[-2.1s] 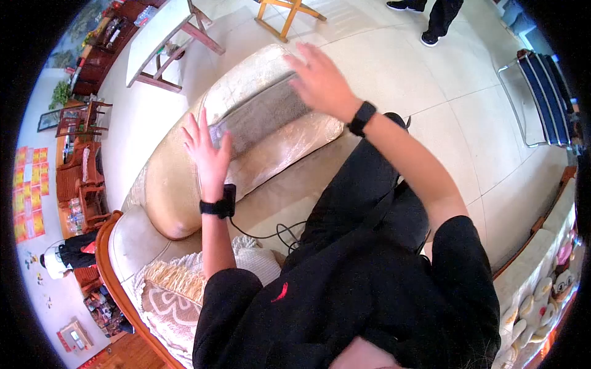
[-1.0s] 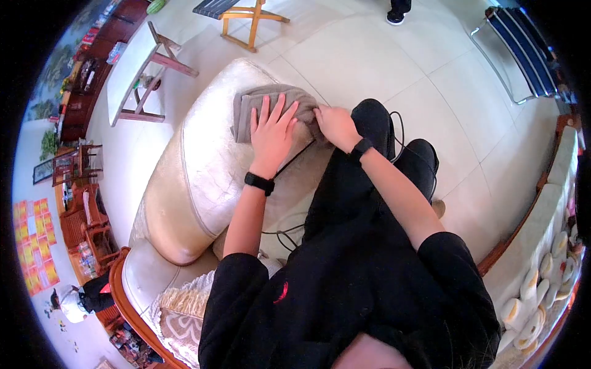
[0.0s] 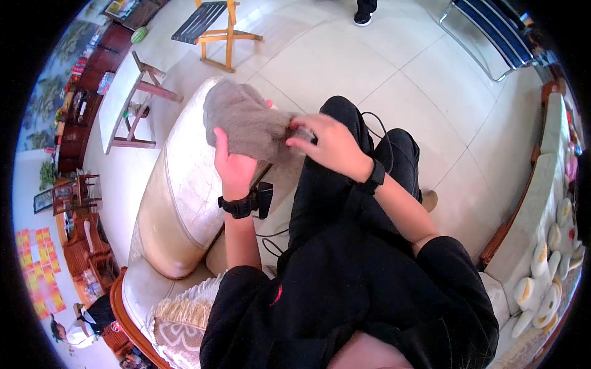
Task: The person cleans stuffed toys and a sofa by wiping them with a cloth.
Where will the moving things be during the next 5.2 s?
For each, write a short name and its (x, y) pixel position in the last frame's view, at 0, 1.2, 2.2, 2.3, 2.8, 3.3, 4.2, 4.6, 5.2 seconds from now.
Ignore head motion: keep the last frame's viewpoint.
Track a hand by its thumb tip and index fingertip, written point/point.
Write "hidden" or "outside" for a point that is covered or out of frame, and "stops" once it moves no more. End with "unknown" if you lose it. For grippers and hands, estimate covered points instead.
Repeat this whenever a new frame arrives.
gray cleaning cloth: (251, 123) (253, 154) (259, 156) (252, 146) (226, 120) (235, 134) (229, 101) (236, 95) (256, 110)
left hand: (212, 126)/(243, 100) (226, 158)/(205, 139) (231, 170)/(233, 155) (222, 162)/(221, 142) (212, 172)/(211, 151) (218, 175)/(206, 151) (234, 121)/(225, 103) (238, 112)/(236, 92) (257, 123)/(252, 104)
right hand: (290, 146)/(294, 129) (277, 138)/(270, 124) (285, 153)/(282, 147) (280, 141)/(278, 135) (259, 129)/(247, 118) (271, 134)/(263, 128) (232, 113)/(225, 92) (241, 107)/(245, 88) (262, 121)/(262, 101)

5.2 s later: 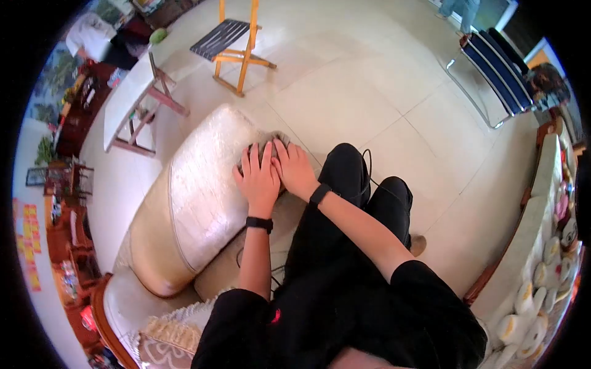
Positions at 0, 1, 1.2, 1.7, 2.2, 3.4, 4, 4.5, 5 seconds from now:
gray cleaning cloth: (270, 149) (238, 154) (246, 164) (251, 173) (251, 167) (236, 165) (233, 126) (245, 131) (277, 155)
left hand: (269, 162)/(268, 143) (229, 159)/(227, 145) (238, 167)/(238, 152) (239, 187)/(224, 171) (229, 181)/(214, 172) (246, 178)/(221, 157) (241, 137)/(222, 119) (251, 141)/(235, 121) (272, 172)/(265, 148)
right hand: (274, 161)/(277, 141) (235, 155)/(233, 139) (245, 166)/(244, 146) (270, 169)/(262, 152) (264, 150)/(266, 143) (243, 169)/(232, 151) (239, 125)/(233, 110) (252, 131)/(251, 116) (290, 155)/(289, 141)

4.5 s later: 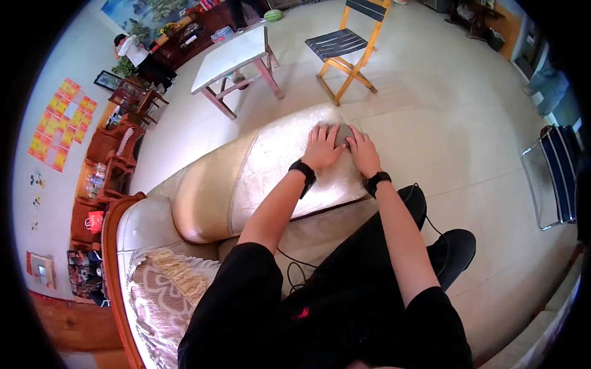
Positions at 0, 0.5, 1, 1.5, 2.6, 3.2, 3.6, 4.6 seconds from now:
gray cleaning cloth: (341, 136) (360, 169) (359, 176) (374, 191) (373, 199) (375, 200) (383, 197) (316, 153)
left hand: (342, 147)/(336, 124) (351, 181)/(355, 158) (350, 175)/(342, 150) (374, 200)/(379, 183) (364, 202)/(386, 187) (371, 198)/(372, 186) (376, 197)/(373, 191) (321, 169)/(314, 151)
right hand: (348, 139)/(351, 126) (371, 175)/(373, 163) (372, 189)/(368, 178) (372, 198)/(369, 189) (376, 203)/(366, 178) (383, 193)/(385, 187) (396, 188)/(396, 184) (337, 155)/(334, 137)

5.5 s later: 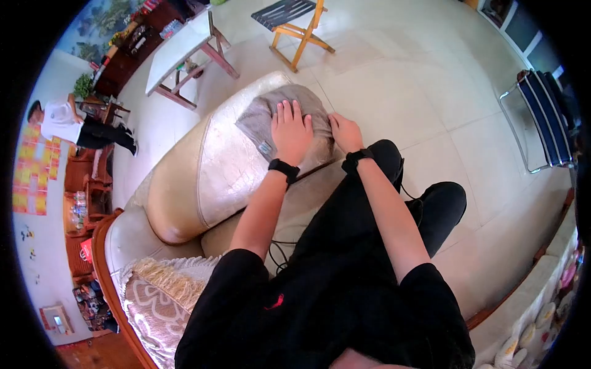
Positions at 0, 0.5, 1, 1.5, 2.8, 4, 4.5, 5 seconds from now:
gray cleaning cloth: (284, 125) (289, 121) (289, 130) (335, 140) (293, 158) (274, 131) stops
left hand: (309, 116)/(294, 100) (306, 148)/(305, 131) (275, 157)/(268, 144) (340, 165)/(345, 153) (254, 171)/(251, 163) (261, 152)/(244, 135) (256, 159)/(245, 140) (257, 160)/(246, 140)
right hand: (328, 115)/(325, 110) (329, 136)/(333, 138) (328, 132)/(330, 137) (340, 137)/(341, 139) (328, 151)/(339, 159) (281, 139)/(275, 117) stops

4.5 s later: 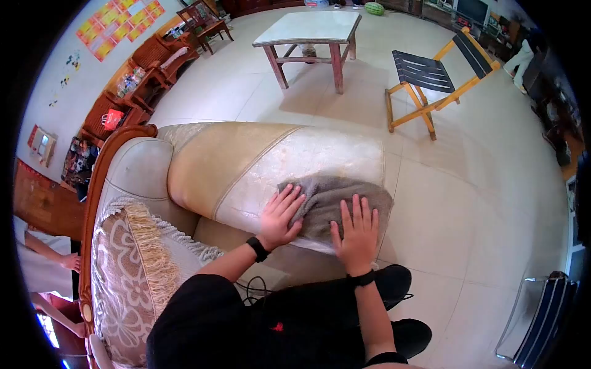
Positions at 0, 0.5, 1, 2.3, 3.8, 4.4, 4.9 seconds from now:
gray cleaning cloth: (332, 207) (332, 205) (325, 211) (273, 201) (332, 224) (331, 257) (296, 290)
left hand: (298, 219)/(302, 195) (298, 219)/(303, 195) (297, 219)/(299, 197) (235, 209)/(240, 189) (291, 245)/(295, 222) (264, 240)/(280, 237) (218, 257)/(224, 245)
right hand: (335, 224)/(344, 202) (334, 227)/(343, 204) (336, 232)/(347, 211) (278, 223)/(280, 209) (377, 263)/(382, 238) (402, 278)/(401, 269) (357, 311)/(365, 297)

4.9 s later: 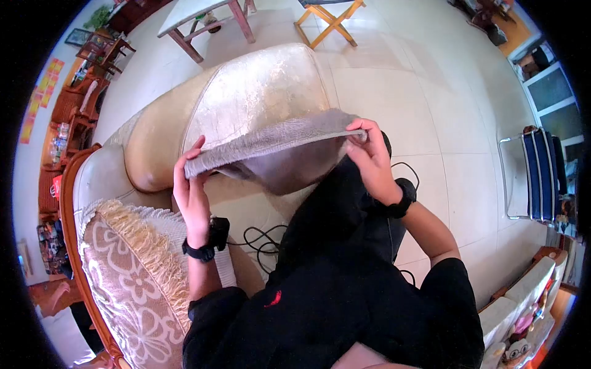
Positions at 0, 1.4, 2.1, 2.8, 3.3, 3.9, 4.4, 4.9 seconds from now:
gray cleaning cloth: (279, 150) (296, 112) (282, 128) (269, 130) (340, 118) (268, 113) (268, 114) (295, 127)
left hand: (193, 168)/(195, 149) (299, 134)/(299, 123) (282, 161)/(265, 140) (270, 151)/(252, 131) (321, 149)/(324, 123) (249, 120)/(239, 103) (257, 120)/(246, 103) (269, 145)/(273, 126)
right hand: (348, 145)/(346, 126) (312, 137)/(309, 124) (301, 156)/(283, 128) (284, 149)/(267, 136) (372, 139)/(386, 110) (291, 113)/(293, 94) (294, 110)/(294, 95) (333, 131)/(332, 120)

